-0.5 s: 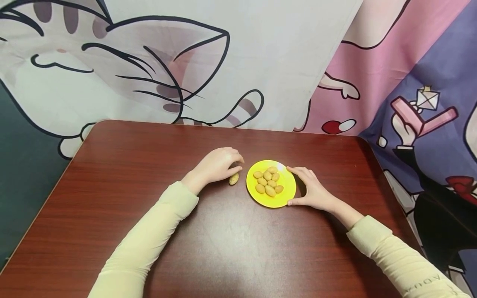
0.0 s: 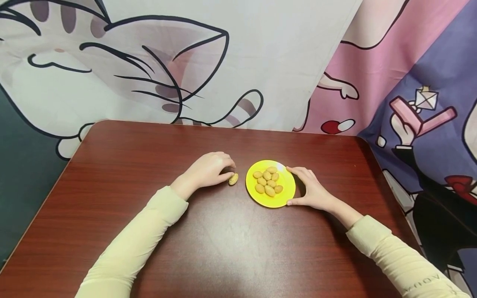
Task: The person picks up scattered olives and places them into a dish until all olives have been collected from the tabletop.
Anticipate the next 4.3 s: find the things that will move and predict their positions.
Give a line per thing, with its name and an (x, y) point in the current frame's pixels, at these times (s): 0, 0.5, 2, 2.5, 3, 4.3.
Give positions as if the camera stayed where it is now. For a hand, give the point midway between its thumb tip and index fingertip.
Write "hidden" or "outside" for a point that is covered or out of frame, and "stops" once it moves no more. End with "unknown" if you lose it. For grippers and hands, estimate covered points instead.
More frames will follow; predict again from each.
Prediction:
yellow-green olive: (233, 179) (234, 178) (237, 174) (250, 170) (266, 173) (282, 180)
left hand: (233, 173) (232, 179) (236, 174) (249, 169) (263, 172) (284, 179)

